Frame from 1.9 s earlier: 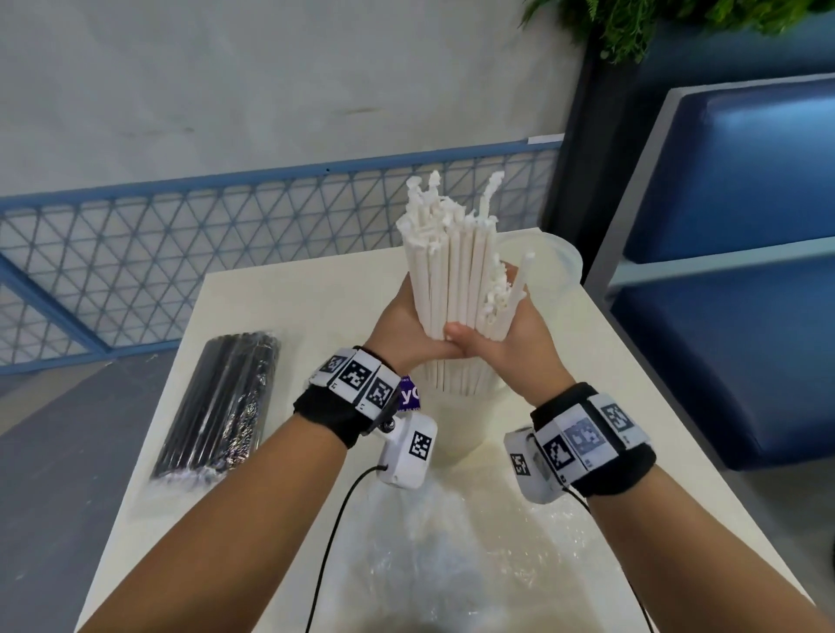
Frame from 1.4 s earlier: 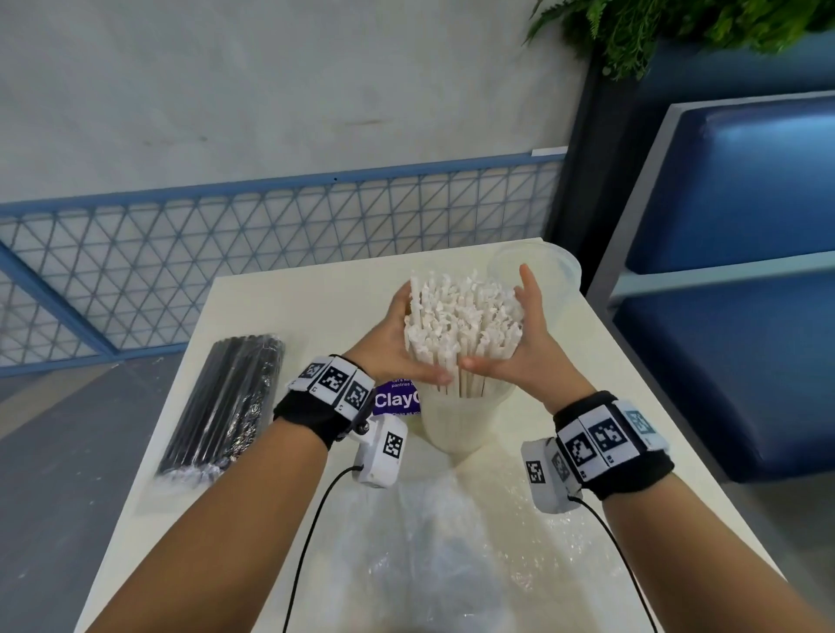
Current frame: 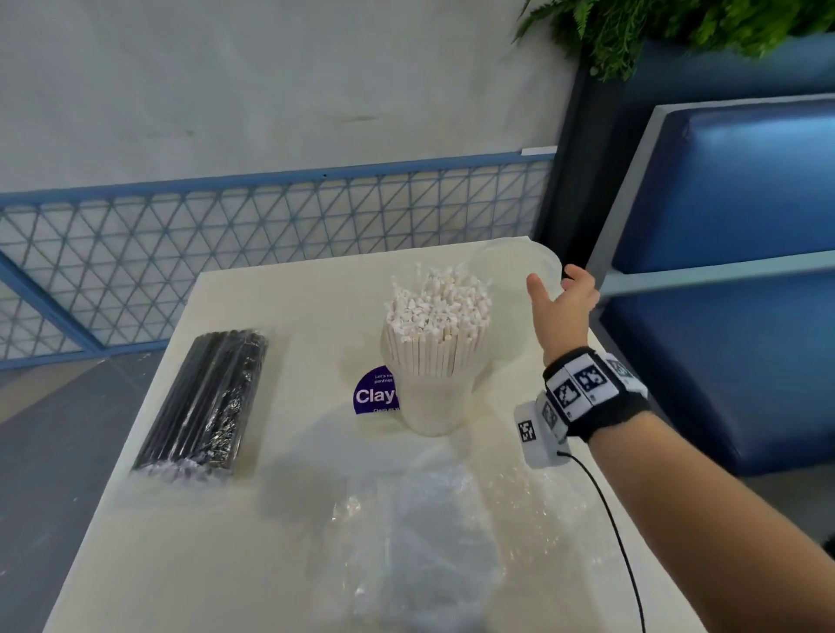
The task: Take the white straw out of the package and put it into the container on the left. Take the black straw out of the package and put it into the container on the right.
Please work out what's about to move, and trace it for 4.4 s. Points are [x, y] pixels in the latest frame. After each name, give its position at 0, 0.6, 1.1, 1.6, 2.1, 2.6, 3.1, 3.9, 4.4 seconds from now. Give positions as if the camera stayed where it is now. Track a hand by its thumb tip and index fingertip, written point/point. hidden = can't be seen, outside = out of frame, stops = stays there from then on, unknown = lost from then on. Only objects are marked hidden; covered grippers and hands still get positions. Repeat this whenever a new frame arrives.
clear plastic container: [511, 298] hidden hidden [548, 362] stops
clear plastic package of black straws: [203, 405] [203, 405] [203, 405] [203, 405] [208, 399] [202, 375] [323, 422] [459, 471] [454, 475]

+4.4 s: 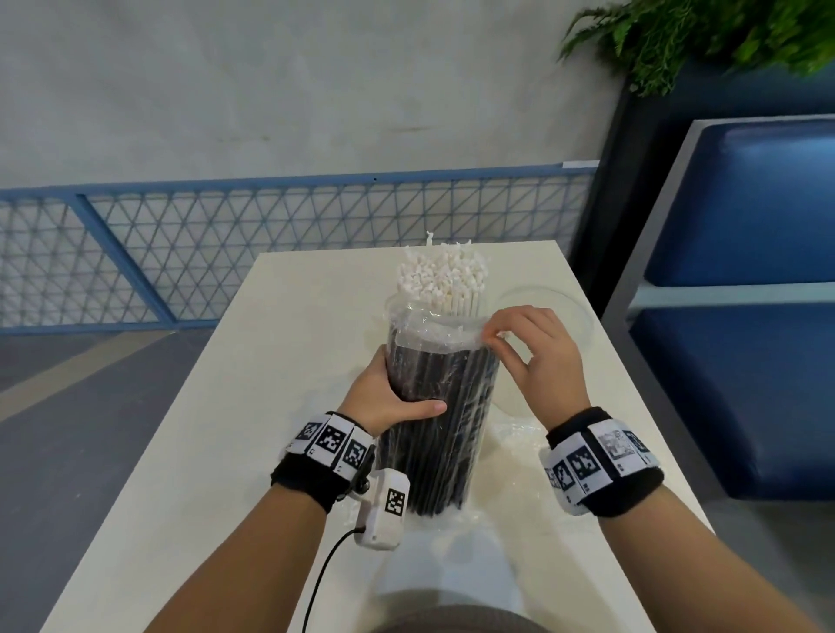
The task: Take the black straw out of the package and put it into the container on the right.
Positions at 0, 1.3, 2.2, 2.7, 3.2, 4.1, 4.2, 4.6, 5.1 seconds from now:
clear plastic package of black straws: [437, 407] [436, 391] [435, 385] [435, 386] [440, 380] [442, 375] stops
bunch of wrapped black straws: hidden hidden [454, 295] [480, 290] [527, 256] [614, 246] [646, 245] [762, 244] [628, 225]
left hand: [443, 406]/[413, 349] [455, 420]/[416, 345] [447, 399]/[413, 340] [455, 405]/[423, 336] [453, 400]/[425, 337] stops
right hand: [490, 333]/[487, 336] [433, 350]/[418, 316] [485, 256]/[510, 234] [465, 270]/[480, 262] [478, 272]/[491, 261] [553, 243]/[565, 244] [601, 228]/[605, 232] [719, 220]/[748, 232] [567, 243]/[604, 229]

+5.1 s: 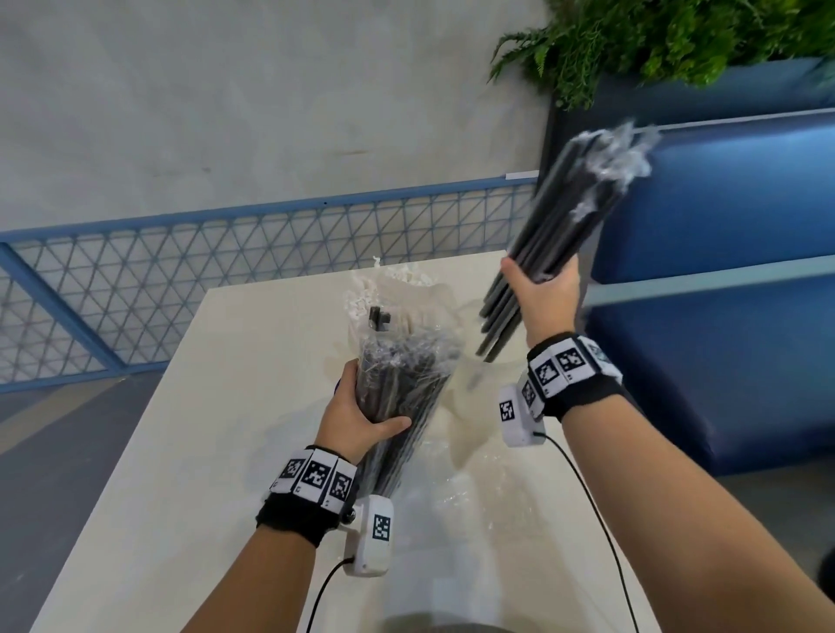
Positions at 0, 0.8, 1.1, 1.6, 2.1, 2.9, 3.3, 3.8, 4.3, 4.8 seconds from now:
clear plastic package of black straws: [398, 398] [397, 406] [392, 414] [393, 420] [391, 419] [397, 415] [399, 417] [398, 415] [397, 412] [388, 409]
bunch of wrapped black straws: [558, 238] [444, 316] stops
bunch of wrapped black straws: hidden hidden hidden hidden hidden [418, 374] [427, 351] [441, 338] [431, 337] [449, 304]
left hand: [409, 419]/[374, 364] [422, 429]/[379, 364] [417, 423]/[368, 363] [419, 430]/[367, 366] [411, 434]/[369, 369] [413, 434]/[372, 366] [411, 433]/[376, 371] [414, 432]/[378, 369] [411, 431]/[385, 365] [402, 425]/[380, 366]
right hand: [505, 259]/[538, 242] [428, 335]/[428, 329] [440, 362]/[443, 332] [404, 372]/[420, 328] [402, 392]/[410, 335] [399, 383]/[408, 355] [421, 332]/[435, 311] [423, 330]/[441, 304] [411, 372]/[406, 320] [424, 303]/[433, 285]

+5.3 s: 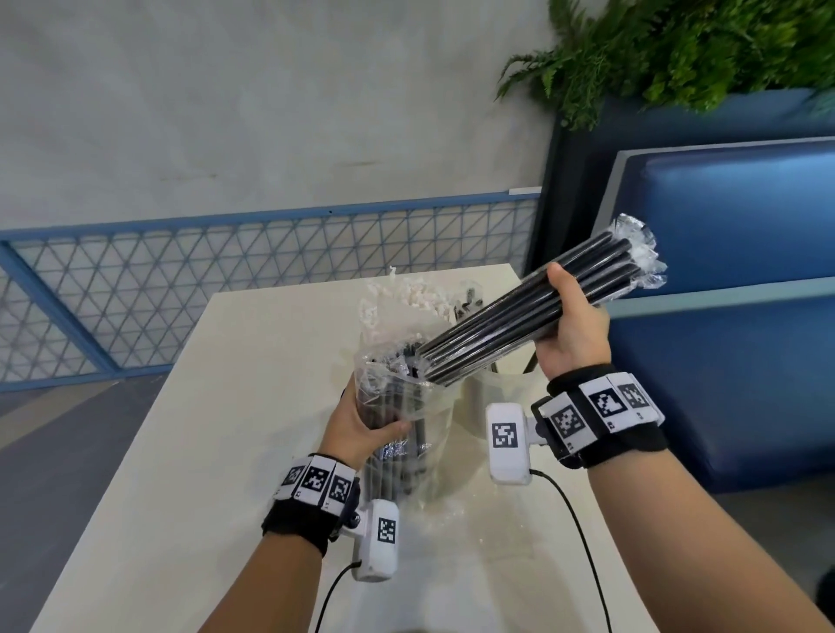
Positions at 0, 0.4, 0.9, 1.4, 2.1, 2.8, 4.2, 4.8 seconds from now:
clear plastic package of black straws: [402, 415] [398, 411] [399, 412] [401, 413] [401, 420] [380, 429] [393, 422] [393, 411]
bunch of wrapped black straws: [535, 307] [607, 269] [517, 328] [509, 330] [512, 329] [512, 329] hidden hidden
bunch of wrapped black straws: hidden hidden hidden hidden hidden hidden [484, 353] [542, 335]
left hand: [409, 428]/[386, 374] [406, 421]/[377, 372] [405, 426]/[382, 377] [406, 427]/[381, 379] [406, 434]/[383, 385] [401, 434]/[368, 385] [412, 439]/[393, 392] [406, 419]/[382, 380]
right hand: [543, 266]/[541, 266] [610, 234]/[632, 231] [487, 324]/[515, 301] [486, 342]/[515, 299] [478, 323]/[498, 296] [382, 402]/[378, 395] [479, 310]/[489, 303] [581, 281]/[589, 281]

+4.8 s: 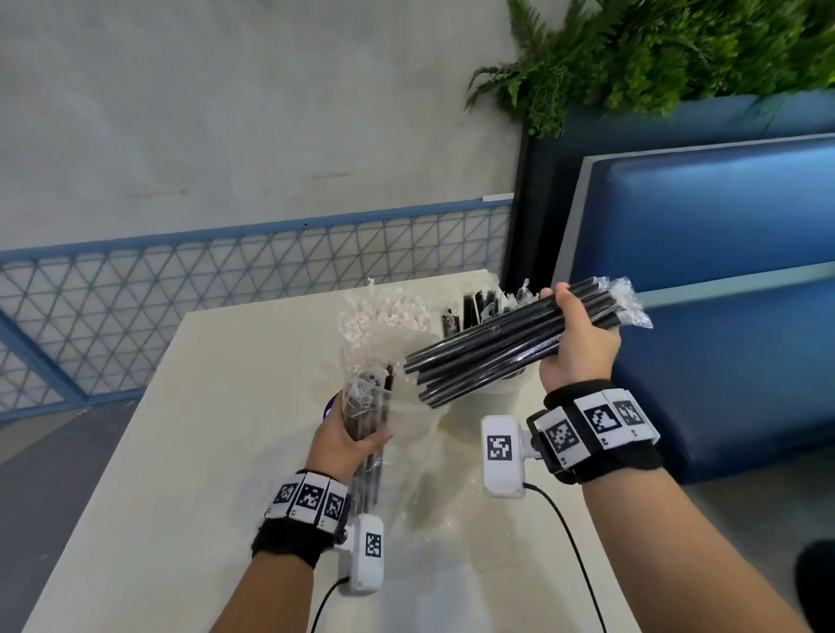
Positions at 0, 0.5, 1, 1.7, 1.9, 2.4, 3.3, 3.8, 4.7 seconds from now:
clear plastic package of black straws: [378, 424] [385, 424] [388, 427] [386, 428] [390, 430] [385, 430] [362, 446] [386, 437] [386, 392]
bunch of wrapped black straws: [522, 339] [518, 319] [493, 320] [490, 322] [490, 323] [491, 349] hidden hidden hidden
bunch of wrapped black straws: [364, 424] [364, 425] [365, 429] [364, 429] [368, 428] [366, 431] [369, 435] [402, 407] [561, 301]
left hand: [392, 432]/[366, 393] [395, 428]/[368, 389] [394, 431]/[370, 394] [393, 433]/[368, 399] [396, 434]/[374, 400] [397, 440]/[376, 405] [389, 474]/[366, 410] [404, 470]/[396, 415] [399, 442]/[387, 423]
right hand: [556, 285]/[563, 285] [488, 304]/[511, 285] [464, 312]/[474, 297] [460, 306]/[468, 297] [459, 307]/[470, 295] [457, 342]/[489, 314] [345, 460]/[360, 397] [368, 403]/[381, 381] [511, 293]/[516, 287]

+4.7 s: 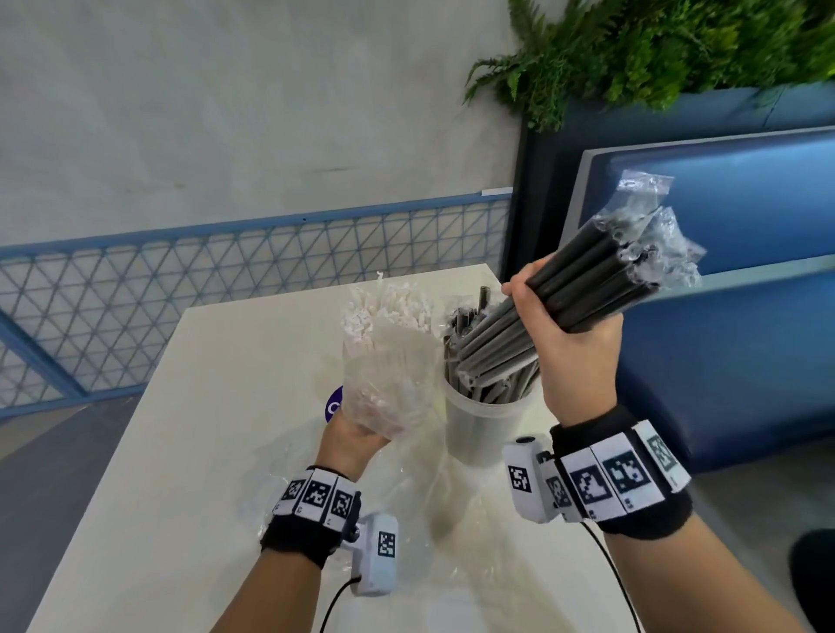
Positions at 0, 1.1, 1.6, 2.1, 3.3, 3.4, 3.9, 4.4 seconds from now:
clear plastic package of black straws: [389, 385] [366, 379] [350, 437] [429, 487] [414, 537] [414, 539] [446, 530] [446, 530]
bunch of wrapped black straws: [564, 294] [469, 337] [476, 338] [476, 338] [476, 338] [476, 338] [476, 338] [477, 329]
left hand: [402, 435]/[390, 416] [403, 444]/[396, 407] [342, 432]/[336, 424] [392, 449]/[367, 448] [406, 598]/[402, 482] [395, 602]/[390, 478] [427, 468]/[400, 418] [493, 379]/[452, 307]
right hand: [515, 286]/[519, 280] [441, 354]/[450, 332] [475, 466]/[480, 422] [496, 479]/[490, 466] [442, 608]/[430, 522] [462, 629]/[434, 524] [479, 478]/[498, 445] [498, 394]/[524, 303]

